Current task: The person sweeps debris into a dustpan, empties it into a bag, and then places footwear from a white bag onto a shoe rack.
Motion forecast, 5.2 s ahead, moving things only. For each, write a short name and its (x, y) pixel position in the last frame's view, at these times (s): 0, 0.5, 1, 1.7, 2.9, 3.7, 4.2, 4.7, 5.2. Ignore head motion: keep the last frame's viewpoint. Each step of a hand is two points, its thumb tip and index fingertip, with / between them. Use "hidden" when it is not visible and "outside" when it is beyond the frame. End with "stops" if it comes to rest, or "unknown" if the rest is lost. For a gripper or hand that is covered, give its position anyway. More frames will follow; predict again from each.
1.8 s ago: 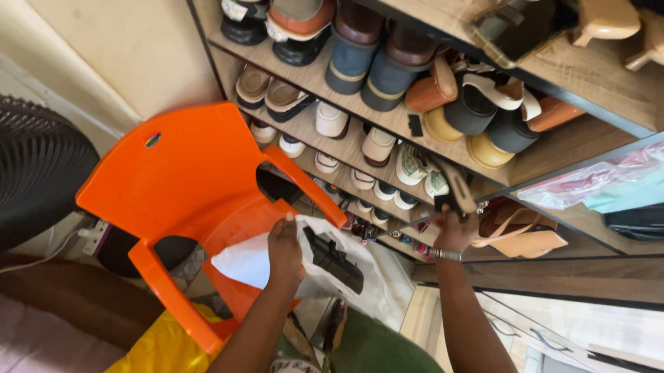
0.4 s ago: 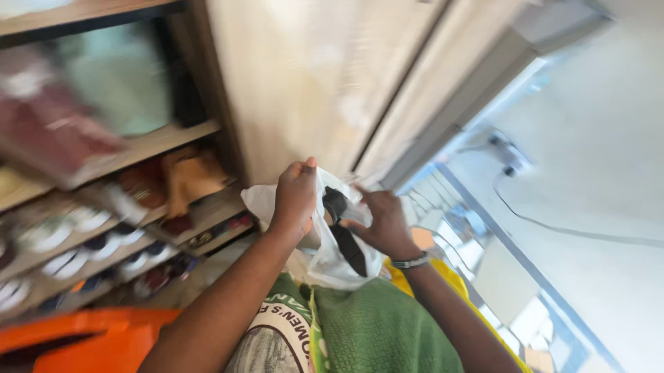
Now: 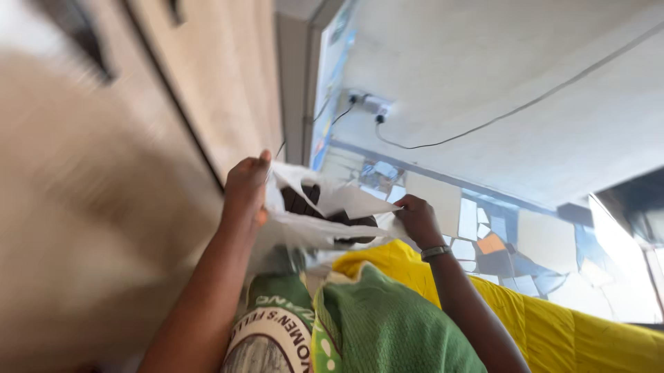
white plastic bag: (322, 216) (418, 126) (540, 133) outside outside outside outside outside outside
black sandal with tan sole: (337, 220) (434, 138) hidden hidden hidden hidden hidden hidden hidden
left hand: (269, 157)/(272, 171) (370, 95)/(357, 97) (534, 137)/(524, 144) outside outside outside outside outside outside
right hand: (396, 212)/(396, 209) (505, 142)/(493, 148) (603, 121)/(588, 127) outside outside outside outside outside outside

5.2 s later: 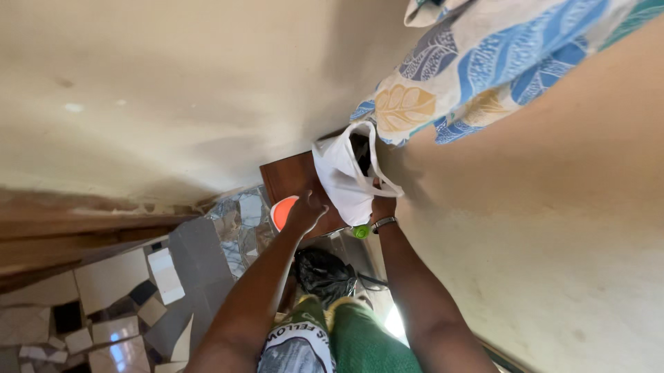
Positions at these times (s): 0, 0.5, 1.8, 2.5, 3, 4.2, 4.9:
white plastic bag: (348, 176) (338, 182) (322, 165) stops
white jar with orange lid: (284, 213) (284, 213) (290, 217) (396, 245) outside outside outside
left hand: (328, 208)/(310, 190) (338, 190)/(324, 171) (299, 235)/(296, 198) (380, 265)/(405, 217) outside outside outside
right hand: (375, 178)/(373, 178) (367, 190)/(369, 186) (331, 155)/(330, 155) (406, 253)/(408, 238) outside outside outside

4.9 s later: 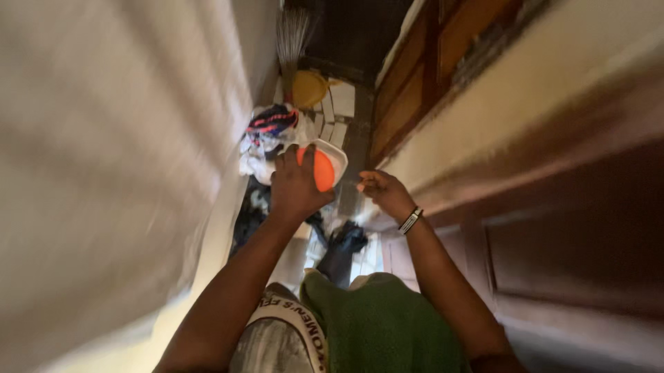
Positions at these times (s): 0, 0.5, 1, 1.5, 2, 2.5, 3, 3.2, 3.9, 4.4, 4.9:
white jar with orange lid: (323, 168) (296, 52) (319, 92) (274, 117) (274, 117) hidden hidden hidden hidden hidden hidden
left hand: (329, 194)/(311, 145) (309, 73)/(283, 41) (323, 104)/(312, 85) (294, 107)/(286, 100) (323, 86)/(309, 77) (328, 104)/(306, 94) (255, 282)/(223, 295) outside outside outside outside
right hand: (362, 189)/(361, 176) (339, 107)/(340, 99) (332, 111)/(332, 110) (321, 108)/(322, 108) (324, 100)/(325, 95) (311, 87)/(310, 84) (246, 280)/(234, 270) outside outside outside outside

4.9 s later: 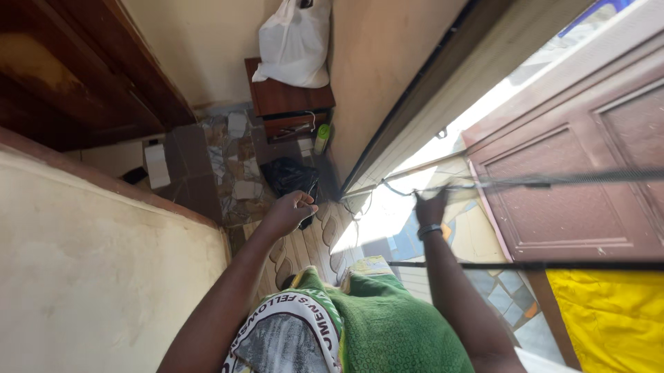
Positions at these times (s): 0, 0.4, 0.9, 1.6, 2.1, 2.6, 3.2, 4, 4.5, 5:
black plastic bag: (289, 177) (289, 177) (289, 177) (291, 181) (278, 162) (274, 150) (265, 93) (277, 97) (270, 84) (228, 35)
left hand: (317, 208)/(310, 201) (292, 189)/(285, 190) (286, 194)/(282, 192) (282, 193)/(274, 182) (282, 165)/(284, 165) (278, 141)/(278, 121) (295, 77)/(295, 71) (282, 112)/(271, 112) (278, 92)/(270, 94) (230, 24)/(237, 42)
right hand: (413, 190)/(455, 183) (334, 189)/(338, 184) (307, 184)/(311, 184) (303, 182)/(305, 180) (290, 154)/(293, 133) (284, 124)/(279, 124) (286, 92)/(292, 82) (282, 92)/(290, 83) (291, 83)/(299, 74) (241, 6)/(225, 25)

